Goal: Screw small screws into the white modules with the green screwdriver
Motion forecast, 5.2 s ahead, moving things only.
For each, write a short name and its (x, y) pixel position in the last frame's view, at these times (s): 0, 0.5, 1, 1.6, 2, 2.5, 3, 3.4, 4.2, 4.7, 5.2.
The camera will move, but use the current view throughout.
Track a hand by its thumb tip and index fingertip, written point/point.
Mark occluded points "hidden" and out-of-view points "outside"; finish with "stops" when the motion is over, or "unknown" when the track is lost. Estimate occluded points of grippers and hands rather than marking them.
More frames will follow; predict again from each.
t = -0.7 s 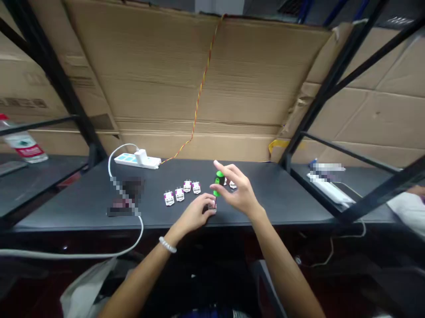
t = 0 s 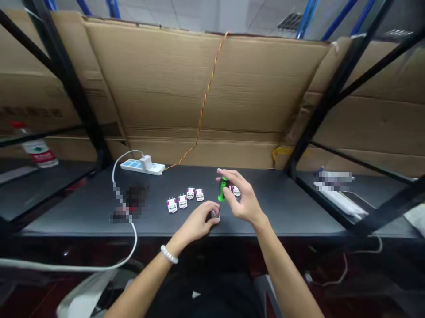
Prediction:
green and black screwdriver: (222, 191) (222, 192) (224, 193) (223, 192) (223, 193) (223, 194) (225, 193) (224, 194) (272, 193) (282, 194) (279, 195)
white and purple module: (215, 214) (215, 215) (215, 214) (215, 215) (215, 215) (214, 215) (214, 215) (214, 215) hidden hidden (211, 192)
white and purple module: hidden hidden hidden hidden hidden hidden hidden hidden (227, 187) (224, 190) (220, 206)
left hand: (218, 220)/(218, 218) (217, 220)/(218, 218) (218, 220)/(219, 218) (218, 220)/(219, 218) (218, 220)/(219, 218) (218, 220)/(220, 218) (217, 220)/(220, 218) (217, 219)/(219, 218) (216, 195)/(221, 192) (223, 194)/(224, 198) (219, 211)/(222, 213)
right hand: (222, 189)/(216, 173) (220, 189)/(216, 173) (219, 190)/(218, 177) (224, 188)/(217, 174) (227, 190)/(218, 176) (225, 191)/(220, 177) (222, 191)/(222, 179) (220, 191)/(218, 180) (278, 186)/(282, 176) (287, 187)/(292, 176) (284, 188)/(289, 177)

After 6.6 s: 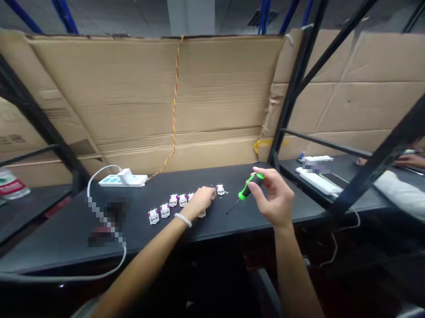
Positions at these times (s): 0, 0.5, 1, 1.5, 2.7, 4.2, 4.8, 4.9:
green and black screwdriver: (246, 190) (246, 190) (240, 191) (236, 193) (229, 195) (212, 192) (208, 196) (208, 196)
left hand: (207, 199)/(212, 201) (207, 196)/(211, 198) (198, 200)/(198, 203) (190, 206)/(192, 208) (195, 213)/(203, 217) (200, 214)/(207, 209) stops
right hand: (250, 184)/(252, 170) (249, 184)/(250, 171) (242, 186)/(244, 172) (237, 188)/(238, 175) (229, 191)/(229, 177) (215, 192)/(215, 178) (211, 197)/(209, 183) (210, 197)/(209, 183)

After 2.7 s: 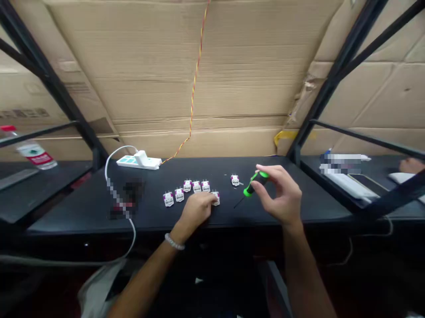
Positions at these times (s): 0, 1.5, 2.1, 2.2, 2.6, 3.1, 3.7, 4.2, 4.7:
green and black screwdriver: (252, 186) (233, 182) (230, 185) (229, 185) (224, 179) (220, 173) (219, 175) (219, 178) (222, 178)
right hand: (252, 183)/(255, 167) (235, 182)/(238, 167) (231, 186)/(233, 172) (230, 187)/(232, 172) (221, 177)/(220, 165) (211, 170)/(205, 154) (213, 170)/(206, 156) (216, 175)/(210, 161) (221, 175)/(216, 161)

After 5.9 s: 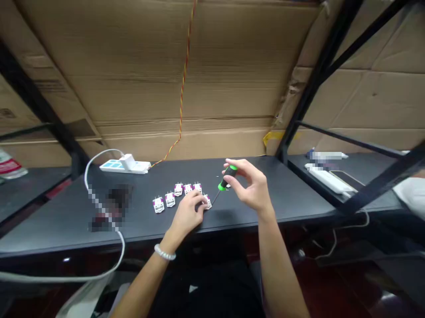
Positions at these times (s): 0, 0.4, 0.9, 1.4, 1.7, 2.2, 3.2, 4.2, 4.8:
green and black screwdriver: (225, 181) (226, 181) (226, 181) (217, 183) (216, 183) stops
right hand: (226, 177)/(224, 162) (227, 178)/(226, 163) (226, 178)/(225, 163) (216, 180)/(215, 167) (215, 180)/(213, 166) (214, 181)/(211, 167) (215, 180)/(213, 165) (206, 177)/(207, 166) (209, 175)/(208, 165)

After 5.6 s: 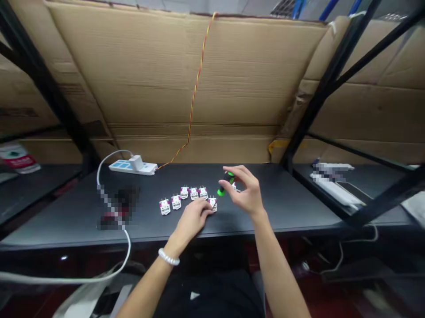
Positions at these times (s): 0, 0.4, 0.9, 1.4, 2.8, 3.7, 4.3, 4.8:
green and black screwdriver: (224, 186) (240, 187) (243, 192) (246, 191) (249, 192) (245, 191) (233, 187) (226, 185)
right hand: (222, 181)/(222, 170) (239, 182)/(242, 170) (242, 187)/(244, 175) (245, 186)/(247, 175) (246, 187)/(249, 175) (244, 185)/(247, 173) (231, 183)/(233, 170) (226, 184)/(224, 167)

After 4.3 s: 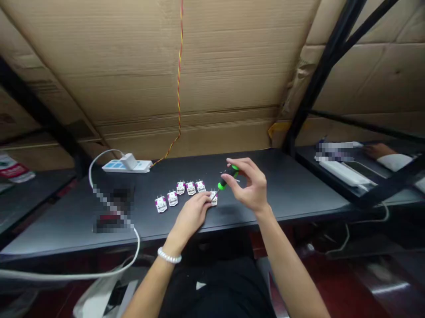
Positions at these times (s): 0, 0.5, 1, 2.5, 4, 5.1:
green and black screwdriver: (226, 180) (218, 179) (216, 177) (208, 179) stops
right hand: (224, 176)/(225, 162) (218, 177)/(213, 159) (214, 174)/(210, 156) (205, 177)/(200, 163) (209, 177)/(200, 166) (212, 178)/(203, 161)

